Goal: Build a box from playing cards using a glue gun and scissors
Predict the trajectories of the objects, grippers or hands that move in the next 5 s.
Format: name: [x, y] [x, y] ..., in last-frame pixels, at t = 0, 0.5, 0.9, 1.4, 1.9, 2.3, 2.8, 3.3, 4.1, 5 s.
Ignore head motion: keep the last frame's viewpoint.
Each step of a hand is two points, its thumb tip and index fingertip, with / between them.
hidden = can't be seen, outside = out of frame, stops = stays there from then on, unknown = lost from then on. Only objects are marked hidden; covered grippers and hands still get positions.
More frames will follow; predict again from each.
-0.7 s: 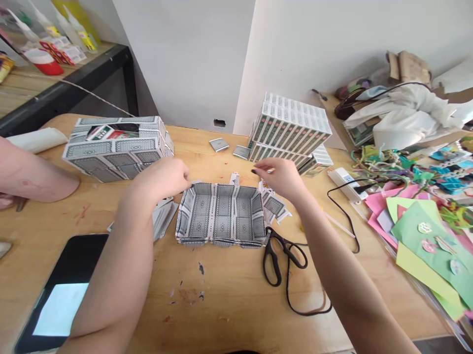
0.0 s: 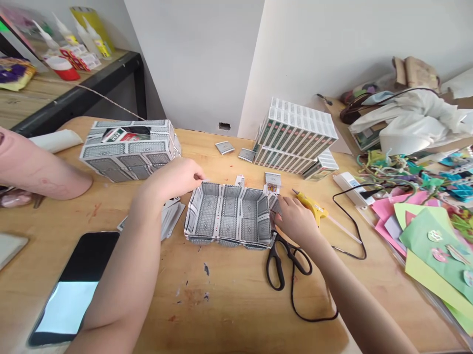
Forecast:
open playing-card box: [230, 214] [231, 214] [232, 215] [233, 218] [236, 220] stops
folded playing-card piece: [276, 206] [279, 205] [289, 194] [223, 184] [220, 187] [226, 181] [216, 184] [212, 185] [219, 183] [214, 184]
left hand: [201, 184]/[207, 186] [203, 189]/[210, 185] [207, 189]/[208, 184] [209, 193]/[210, 187] [207, 200]/[216, 187] [208, 198]/[217, 193] [209, 193]/[216, 193] [210, 191]/[213, 192] [209, 192]/[215, 193] [211, 190]/[219, 187]
right hand: [280, 214]/[279, 204] [283, 204]/[283, 210] [289, 191]/[292, 201] [229, 182]/[224, 181] [225, 185]/[221, 186] [229, 179]/[226, 185] [227, 182]/[225, 189] [217, 183]/[218, 188] [227, 180]/[224, 188] [217, 184]/[213, 185]

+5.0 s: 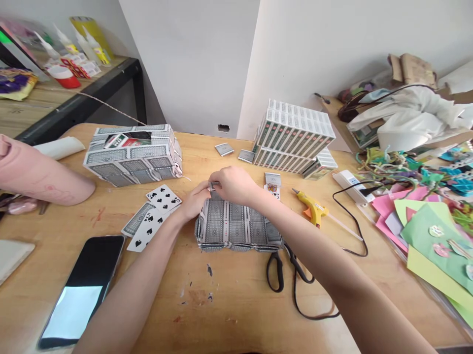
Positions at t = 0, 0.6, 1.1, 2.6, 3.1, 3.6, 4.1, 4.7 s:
left hand: [212, 192]/[220, 189] [209, 200]/[215, 193] [210, 196]/[213, 193] [209, 200]/[212, 192] [209, 201]/[210, 193] [210, 201]/[211, 192] [215, 198]/[216, 193] [218, 190]/[218, 182]

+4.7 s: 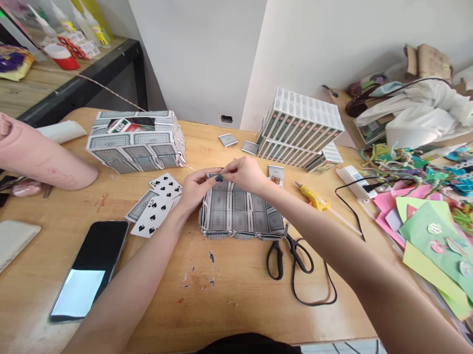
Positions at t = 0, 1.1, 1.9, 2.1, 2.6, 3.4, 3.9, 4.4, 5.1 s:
left hand: [221, 179]/[222, 172] [220, 175]/[222, 175] [218, 178]/[224, 175] [218, 179]/[224, 176] [215, 180]/[220, 180] [213, 181]/[218, 181] [210, 199]/[212, 186] [207, 199]/[215, 190] [206, 197]/[212, 189]
right hand: [223, 177]/[221, 178] [230, 180]/[231, 186] [236, 177]/[234, 180] [235, 177]/[233, 180] [230, 178]/[227, 182] [229, 178]/[226, 182] [220, 181]/[215, 183] stops

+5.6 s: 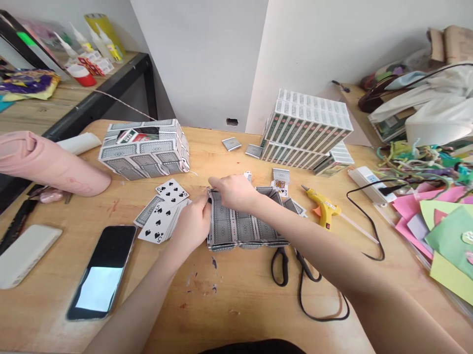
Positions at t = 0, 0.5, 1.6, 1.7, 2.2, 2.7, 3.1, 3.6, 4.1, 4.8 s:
open playing-card box: [248, 218] [248, 210] [261, 196] [264, 197] [264, 201] [263, 204] [264, 205] [265, 205] [264, 206] [250, 202]
left hand: [208, 203]/[214, 194] [211, 187]/[218, 173] [251, 215]/[247, 166] [253, 221]/[249, 172] [262, 239]/[248, 197] [257, 213]/[255, 177] [258, 215]/[253, 177] [257, 216]/[254, 177] [257, 220]/[256, 179] [236, 204]/[240, 175]
right hand: [219, 192]/[214, 190] [227, 192]/[221, 171] [296, 210]/[300, 187] [292, 218]/[284, 209] [273, 224]/[261, 221] [274, 227]/[272, 239] [274, 231]/[278, 249] [272, 230]/[281, 251] [268, 233]/[278, 246] [251, 228]/[246, 224]

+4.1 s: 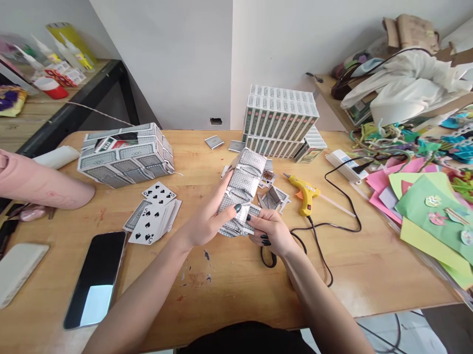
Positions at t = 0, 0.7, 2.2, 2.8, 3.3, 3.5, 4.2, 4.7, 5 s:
open playing-card box: [242, 194] [228, 191] [240, 190] [234, 182] [238, 180] [242, 182] [245, 186] [235, 185] [237, 189]
left hand: [236, 207]/[232, 170] [214, 194]/[217, 168] [228, 202]/[238, 180] [227, 208]/[237, 184] [216, 195]/[228, 177] [216, 190]/[227, 181] [215, 187]/[225, 172] [201, 185]/[211, 182] [206, 206]/[213, 190]
right hand: [248, 217]/[259, 229] [229, 214]/[226, 212] [233, 210]/[234, 207] [222, 198]/[224, 194] [219, 192]/[225, 193] [220, 191]/[228, 191] [227, 192]/[227, 202] [202, 183]/[204, 194] [211, 198]/[211, 202]

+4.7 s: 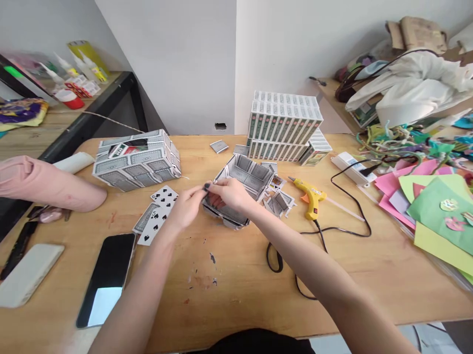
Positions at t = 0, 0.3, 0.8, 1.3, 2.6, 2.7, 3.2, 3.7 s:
open playing-card box: [240, 189] [243, 193] [231, 191] [243, 191] [237, 191] stops
left hand: [208, 189]/[217, 186] [212, 209]/[218, 194] [225, 225]/[222, 191] [229, 219]/[233, 195] [208, 204]/[206, 200] [210, 206]/[208, 208] [205, 205]/[206, 212] [206, 205]/[206, 212]
right hand: [208, 187]/[210, 197] [217, 201]/[217, 205] [233, 200]/[234, 193] [242, 226]/[244, 193] [254, 191]/[267, 176] [253, 194]/[267, 178] [258, 201]/[264, 180] [258, 201]/[263, 180]

